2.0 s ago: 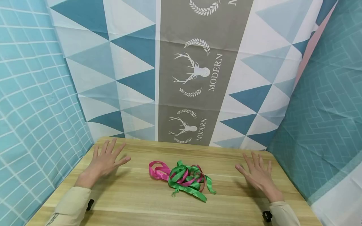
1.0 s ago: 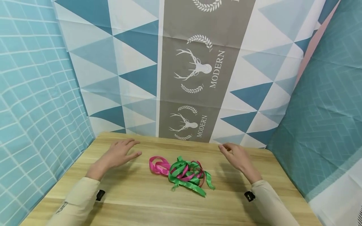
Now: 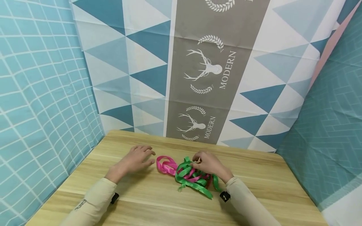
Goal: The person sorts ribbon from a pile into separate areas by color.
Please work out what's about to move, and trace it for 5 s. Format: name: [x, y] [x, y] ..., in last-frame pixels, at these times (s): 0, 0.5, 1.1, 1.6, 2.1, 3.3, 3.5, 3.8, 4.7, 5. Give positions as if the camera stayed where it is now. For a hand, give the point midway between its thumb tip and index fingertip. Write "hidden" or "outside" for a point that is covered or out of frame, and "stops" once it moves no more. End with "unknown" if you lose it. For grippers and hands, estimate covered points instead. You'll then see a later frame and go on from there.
green satin ribbon: [186, 168] [187, 162] [190, 157] [194, 157] [197, 152] [197, 145] [197, 145] [195, 145] [192, 141] [192, 140]
left hand: [151, 159] [169, 164] [184, 162] [179, 161] [168, 155] [139, 136] [137, 135] [134, 132] [115, 128] [112, 126]
right hand: [189, 164] [189, 158] [190, 154] [195, 153] [205, 151] [236, 155] [237, 158] [239, 160] [260, 156] [267, 154]

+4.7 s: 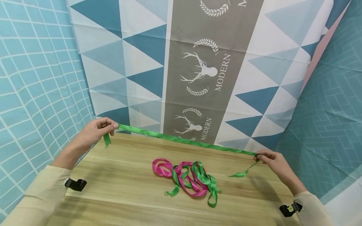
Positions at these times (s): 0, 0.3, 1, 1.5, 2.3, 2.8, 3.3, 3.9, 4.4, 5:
left hand: [111, 128] [109, 127] [113, 126] [118, 128] [117, 138] [117, 137] [112, 125] [133, 127] [148, 146] [142, 146]
right hand: [255, 156] [262, 154] [264, 150] [260, 151] [256, 155] [257, 156] [261, 150] [261, 144] [255, 142] [267, 132]

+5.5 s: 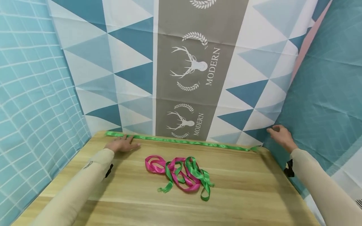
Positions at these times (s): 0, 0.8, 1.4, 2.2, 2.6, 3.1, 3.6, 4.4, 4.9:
green satin ribbon: [197, 173] [197, 173] [197, 173] [191, 168] [189, 166] [182, 167] [179, 160] [178, 146] [178, 138]
left hand: [132, 142] [130, 142] [152, 143] [163, 155] [169, 157] [175, 160] [167, 155] [149, 137] [136, 130]
right hand: [271, 127] [292, 108] [219, 148] [186, 171] [186, 167] [178, 170] [180, 166] [196, 154] [211, 144]

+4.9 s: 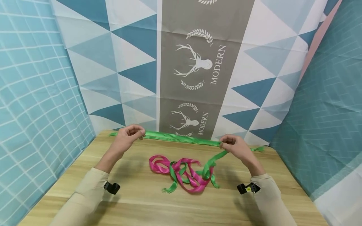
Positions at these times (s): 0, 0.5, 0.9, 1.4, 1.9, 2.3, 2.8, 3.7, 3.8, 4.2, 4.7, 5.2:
green satin ribbon: [183, 139] [179, 135] [176, 134] [174, 137] [175, 135] [178, 139] [179, 144] stops
left hand: [139, 132] [122, 128] [110, 129] [103, 131] [101, 130] [109, 132] [114, 139] [113, 133] [112, 130] [125, 130] [159, 150] [169, 167]
right hand: [217, 145] [228, 143] [232, 141] [236, 139] [242, 139] [240, 142] [238, 149] [243, 145] [245, 143] [243, 141] [226, 145] [221, 147]

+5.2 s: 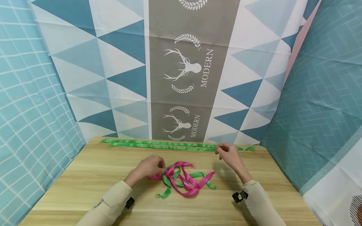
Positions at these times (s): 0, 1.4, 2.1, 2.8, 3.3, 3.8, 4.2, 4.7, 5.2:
green satin ribbon: [169, 172] [174, 151] [183, 166] [179, 153] [180, 145] [181, 138] [180, 134] [175, 136] [174, 144]
left hand: [162, 172] [166, 153] [176, 165] [156, 147] [146, 141] [135, 138] [126, 136] [115, 135] [113, 141]
right hand: [213, 148] [175, 161] [183, 165] [193, 161] [206, 152] [221, 141] [228, 136] [229, 137] [226, 145]

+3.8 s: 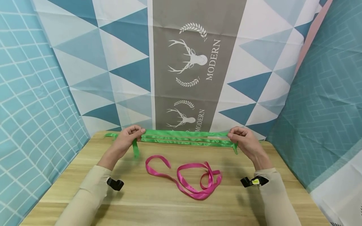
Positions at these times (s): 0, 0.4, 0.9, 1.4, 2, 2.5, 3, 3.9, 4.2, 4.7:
green satin ribbon: [186, 134] [184, 130] [180, 131] [178, 139] [177, 147] stops
left hand: [139, 133] [129, 131] [119, 130] [116, 136] [118, 140] [118, 141] [117, 140] [106, 136] [109, 126] [144, 138]
right hand: [227, 136] [234, 131] [235, 133] [232, 141] [229, 149] [229, 149] [229, 148] [233, 144] [235, 138] [219, 145]

